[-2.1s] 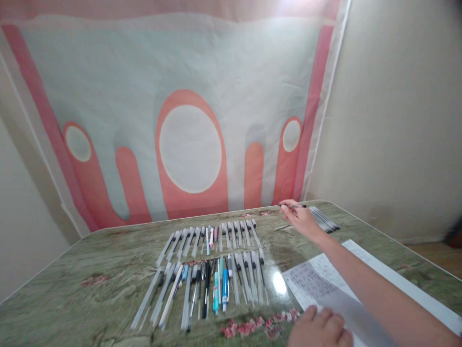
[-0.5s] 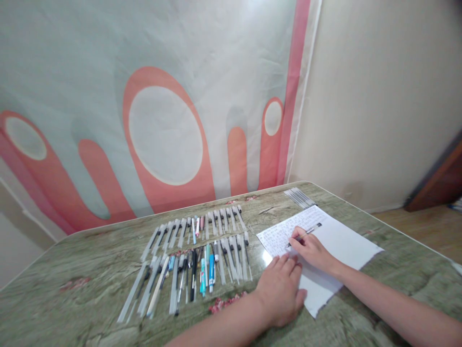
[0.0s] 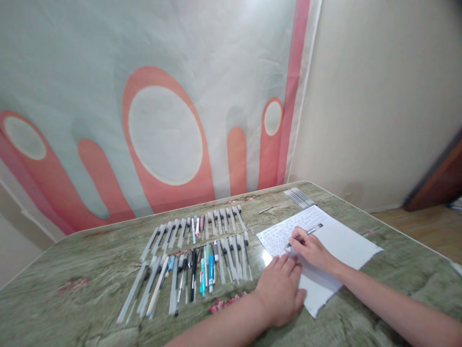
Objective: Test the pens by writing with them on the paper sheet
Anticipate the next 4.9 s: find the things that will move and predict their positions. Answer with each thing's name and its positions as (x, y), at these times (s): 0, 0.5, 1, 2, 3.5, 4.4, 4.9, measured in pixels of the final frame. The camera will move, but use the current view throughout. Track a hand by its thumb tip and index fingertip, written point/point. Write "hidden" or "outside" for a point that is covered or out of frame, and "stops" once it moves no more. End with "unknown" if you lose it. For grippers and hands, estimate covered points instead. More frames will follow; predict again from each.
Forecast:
clear pen with black grip: (306, 235) (305, 235) (306, 235) (306, 235) (257, 223) (267, 245) (264, 243)
left hand: (314, 296)/(305, 267) (312, 296)/(305, 268) (312, 297)/(305, 267) (313, 296)/(304, 267) (301, 287)/(298, 274) (232, 218)/(235, 221) (237, 219)/(239, 221)
right hand: (292, 240)/(295, 244) (292, 240)/(294, 244) (292, 240)/(295, 243) (292, 239)/(294, 243) (253, 228)/(250, 223) (252, 232)/(243, 226) (251, 235)/(247, 232)

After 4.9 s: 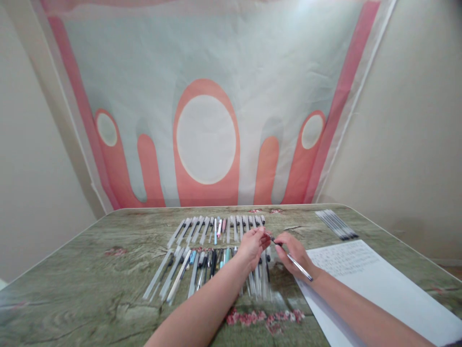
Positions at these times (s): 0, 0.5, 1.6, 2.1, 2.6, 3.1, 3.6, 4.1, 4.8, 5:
clear pen with black grip: (293, 260) (293, 258) (286, 249) (275, 233) (296, 225) (322, 220) (325, 219) (327, 221) (333, 226) (333, 226)
left hand: (265, 228)/(266, 230) (268, 229)/(266, 230) (263, 225)/(261, 224) (263, 226)/(257, 219) outside/(330, 317) outside/(330, 316) outside/(331, 317) outside/(334, 320) outside/(340, 335) (298, 288)/(291, 280)
right hand: (279, 248)/(275, 244) (278, 248)/(277, 243) (277, 242)/(275, 235) (275, 238)/(276, 244) (292, 222)/(292, 224) (323, 225)/(325, 227) (329, 223)/(332, 226) (326, 221)/(329, 221) (269, 225)/(269, 227) (272, 232)/(273, 235)

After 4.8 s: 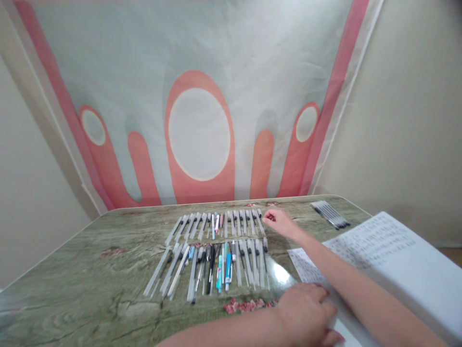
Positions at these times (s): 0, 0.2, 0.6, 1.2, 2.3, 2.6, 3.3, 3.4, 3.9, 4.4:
frosted white pen: (266, 265) (266, 265) (266, 265) (263, 264) (241, 207) (244, 209) (246, 215) stops
thin pen refill: hidden hidden hidden (276, 273) (275, 235) (275, 235) (269, 214) hidden hidden hidden
left hand: (346, 343)/(332, 315) (293, 275)/(286, 268) (258, 253)/(255, 251) (268, 262)/(260, 254) (242, 208)/(244, 208) (245, 209)/(248, 209) (251, 216)/(252, 216) stops
right hand: (265, 217)/(264, 220) (267, 224)/(269, 227) (268, 250)/(273, 258) (271, 260)/(276, 263) (280, 236)/(275, 234) (280, 237)/(275, 235) (276, 203)/(275, 211) (271, 222)/(274, 226) (271, 251)/(273, 249) (280, 246)/(277, 247)

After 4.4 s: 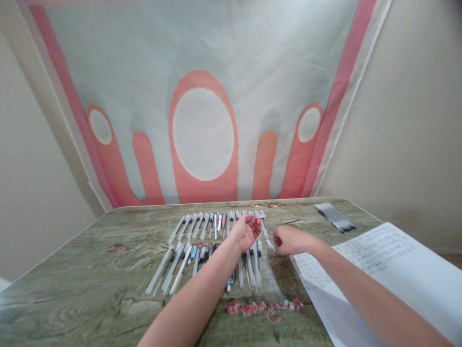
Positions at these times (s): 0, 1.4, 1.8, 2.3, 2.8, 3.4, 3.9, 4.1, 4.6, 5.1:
right hand: (282, 249)/(280, 249) (272, 220)/(272, 218) (272, 219)/(273, 217) (272, 214)/(272, 218) (270, 216)/(271, 216) (271, 215)/(272, 217) (271, 214)/(273, 221) (272, 214)/(271, 217) (272, 213)/(273, 217) (270, 212)/(271, 221)

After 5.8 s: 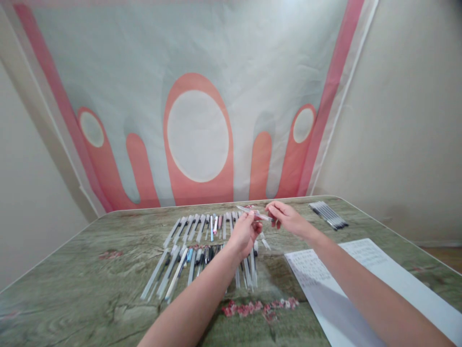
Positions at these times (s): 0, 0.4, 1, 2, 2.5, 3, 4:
frosted white pen: (254, 213) (283, 214) (296, 200) (340, 256) (340, 254) (340, 256) (321, 243)
left hand: (256, 213)/(257, 215) (290, 241)/(296, 248) (345, 346)/(337, 298) (337, 329)/(330, 286) (337, 329)/(329, 285) unknown
right hand: (269, 210)/(264, 212) (271, 215)/(265, 213) (281, 207)/(278, 208) (321, 257)/(325, 264) (322, 257)/(325, 263) (322, 257)/(325, 263) (307, 241)/(302, 245)

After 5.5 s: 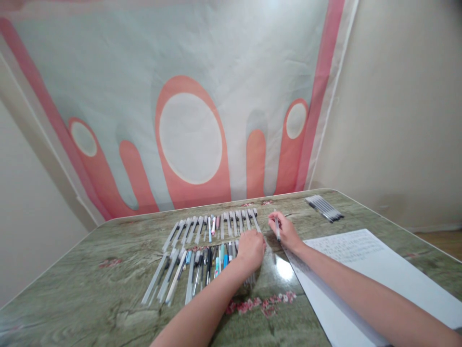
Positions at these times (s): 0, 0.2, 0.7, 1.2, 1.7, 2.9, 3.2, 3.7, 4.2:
frosted white pen: (277, 227) (283, 228) (284, 244) (280, 239) (280, 241) (280, 241) (280, 240) (274, 243) (275, 242)
left hand: (266, 243)/(264, 244) (261, 230)/(262, 233) (253, 221)/(251, 223) (251, 223)/(251, 221) (251, 224)/(252, 221) (252, 225)/(253, 222) (254, 226)/(255, 223) (246, 222)/(245, 219) (251, 223)/(249, 220)
right hand: (271, 221)/(269, 219) (273, 219)/(268, 215) (267, 234)/(264, 229) (265, 234)/(263, 231) (264, 236)/(261, 232) (264, 238)/(261, 234) (264, 238)/(261, 235) (262, 236)/(260, 232) (263, 236)/(263, 231)

